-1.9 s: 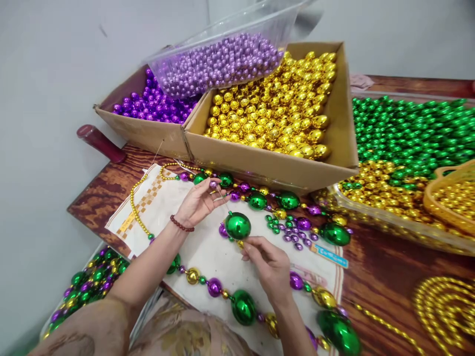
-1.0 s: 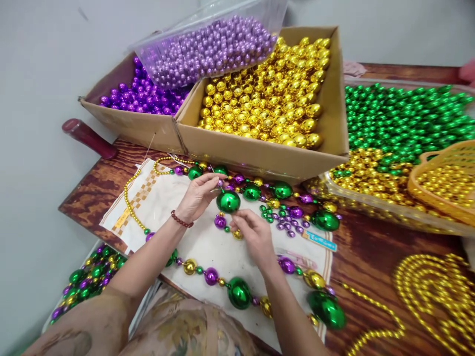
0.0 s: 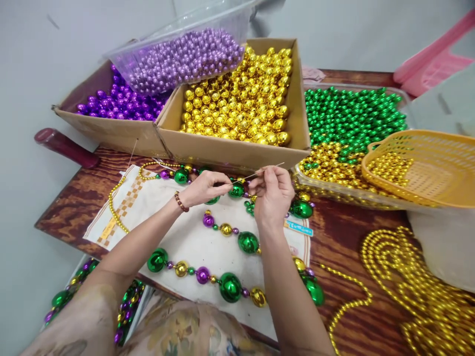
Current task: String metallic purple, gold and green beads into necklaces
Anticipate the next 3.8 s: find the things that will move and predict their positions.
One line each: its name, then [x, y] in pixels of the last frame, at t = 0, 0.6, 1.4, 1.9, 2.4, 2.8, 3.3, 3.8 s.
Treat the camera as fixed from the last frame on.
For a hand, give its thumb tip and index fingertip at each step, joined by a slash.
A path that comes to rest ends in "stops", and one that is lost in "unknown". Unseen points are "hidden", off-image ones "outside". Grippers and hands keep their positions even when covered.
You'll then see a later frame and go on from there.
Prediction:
long beading needle: [265, 169] [262, 163] [244, 164] [237, 164] [208, 188] [209, 191] [220, 183] [207, 197]
large metallic gold bead: hidden hidden hidden hidden hidden hidden [202, 144] [183, 166]
left hand: [233, 187]/[231, 194] [221, 194]/[218, 202] [205, 204]/[206, 199] [205, 200]/[205, 207] [209, 132]/[209, 132] [229, 122]/[223, 115] [203, 145]/[203, 132] [177, 161]/[181, 163]
right hand: [259, 170]/[257, 173] [232, 179]/[229, 183] [236, 179]/[231, 184] [225, 187]/[221, 188] [218, 209]/[212, 212] [219, 211]/[212, 213] [223, 209]/[218, 208] [216, 212]/[210, 212]

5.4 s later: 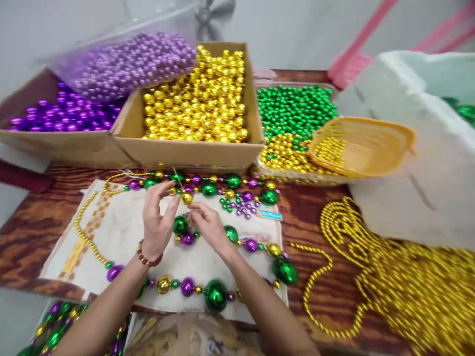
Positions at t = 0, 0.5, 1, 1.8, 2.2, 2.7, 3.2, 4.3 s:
purple, gold and green bead necklace: [216, 295] hidden hidden [204, 298] [203, 297] [206, 297] [208, 298] [209, 301]
long beading needle: [180, 185] hidden hidden [166, 200] [166, 202] [162, 181] [185, 174] [172, 196]
large metallic gold bead: [187, 198] hidden hidden [172, 211] [170, 211] [171, 204] hidden [152, 214]
small metallic green bead: hidden hidden hidden [140, 184] [140, 183] [168, 195] hidden [149, 218]
left hand: [185, 197]/[182, 185] [239, 204]/[240, 211] [244, 207]/[245, 205] [140, 182]/[146, 177] [141, 182]/[147, 177] [168, 190]/[172, 189] [185, 185]/[188, 191] [140, 198]/[145, 200]

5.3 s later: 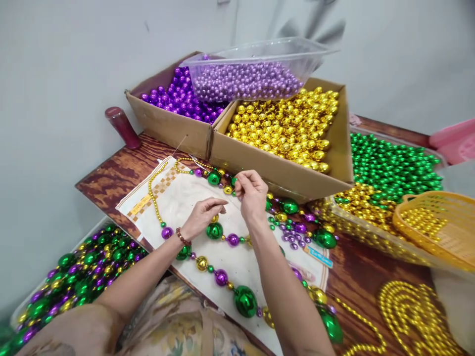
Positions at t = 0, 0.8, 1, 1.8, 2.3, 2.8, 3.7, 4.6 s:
purple, gold and green bead necklace: [245, 301] [246, 295] [247, 295] [252, 296] [252, 298] [252, 302] [250, 294] [244, 283]
thread snips: [306, 269] [306, 269] [306, 269] [306, 269] [306, 269] hidden hidden [208, 189]
left hand: [226, 206]/[230, 204] [183, 170]/[184, 173] [214, 217]/[215, 223] [215, 202]/[213, 205] [213, 203]/[211, 205] [214, 204]/[209, 204] [204, 206]/[202, 208] [199, 205]/[199, 209]
right hand: [236, 174]/[236, 181] [222, 191]/[220, 195] [228, 194]/[226, 198] [208, 186]/[207, 191] [210, 179]/[209, 185] [305, 251]/[300, 254] unknown

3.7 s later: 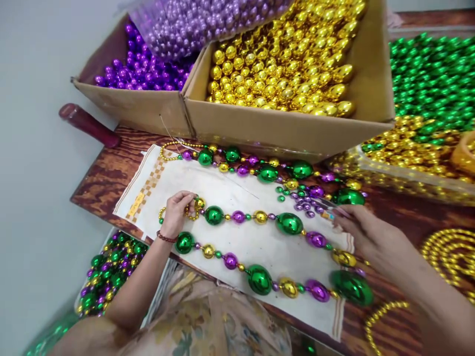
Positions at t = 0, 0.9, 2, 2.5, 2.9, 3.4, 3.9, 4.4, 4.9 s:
purple, gold and green bead necklace: [258, 279] [250, 271] [260, 279] [254, 275] stops
large metallic gold bead: [200, 204] [200, 204] [200, 204] [200, 204] [191, 198] [198, 202] [196, 202] [199, 202] [203, 202]
thread snips: hidden [201, 176] [313, 211] [348, 234] stops
left hand: [195, 195]/[195, 197] [190, 195]/[192, 198] [200, 194]/[199, 197] [189, 191]/[190, 196] [187, 187]/[185, 188] [190, 190]/[191, 190] [189, 187]/[189, 189] [191, 190]/[187, 190] [194, 189]/[191, 189]

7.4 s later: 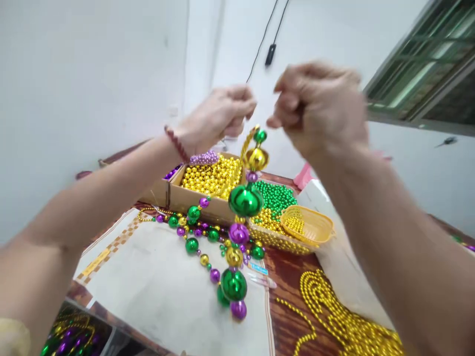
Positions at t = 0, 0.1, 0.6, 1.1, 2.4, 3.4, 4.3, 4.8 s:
purple, gold and green bead necklace: [235, 257] [233, 267] [219, 293] [248, 288] [272, 245] [236, 258] [181, 271] [181, 278]
large metallic gold bead: [256, 159] [245, 175] [238, 200] [259, 193] [349, 79] hidden [180, 236] [173, 252]
small metallic green bead: [260, 136] [250, 155] [241, 183] [260, 169] [367, 36] hidden hidden hidden
left hand: [254, 100]/[249, 103] [244, 114]/[235, 122] [248, 126]/[235, 143] [258, 144]/[261, 163] [380, 24]/[346, 43] [262, 192]/[251, 190] [194, 221]/[187, 224] [194, 236]/[187, 240]
right hand: [277, 70]/[285, 83] [250, 107]/[253, 123] [225, 157]/[233, 169] [242, 129]/[252, 146] outside [236, 172]/[246, 184] [190, 242]/[184, 243] [189, 248]/[185, 252]

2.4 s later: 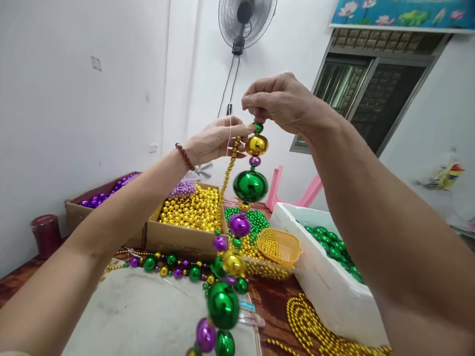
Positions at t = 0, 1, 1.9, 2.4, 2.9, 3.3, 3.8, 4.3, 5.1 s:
purple, gold and green bead necklace: [233, 263] [206, 282] [155, 320] [155, 334] [155, 332] [152, 332] stops
large metallic gold bead: [257, 145] hidden [155, 277] [147, 300] [145, 305] [143, 310] [141, 315] [140, 313] [146, 304]
left hand: [259, 125]/[249, 129] [223, 219]/[216, 217] [171, 256]/[164, 261] [170, 275]/[163, 280] [159, 296]/[157, 303] [158, 299]/[156, 305] [163, 292]/[157, 293] [161, 287]/[153, 293] [156, 289]/[149, 294]
right hand: [245, 102]/[245, 111] [203, 203]/[211, 213] [167, 282]/[160, 285] [166, 293]/[161, 299] [163, 282]/[162, 303] [164, 281]/[163, 292] [168, 286]/[165, 297] [155, 286]/[151, 295] [156, 291]/[152, 294]

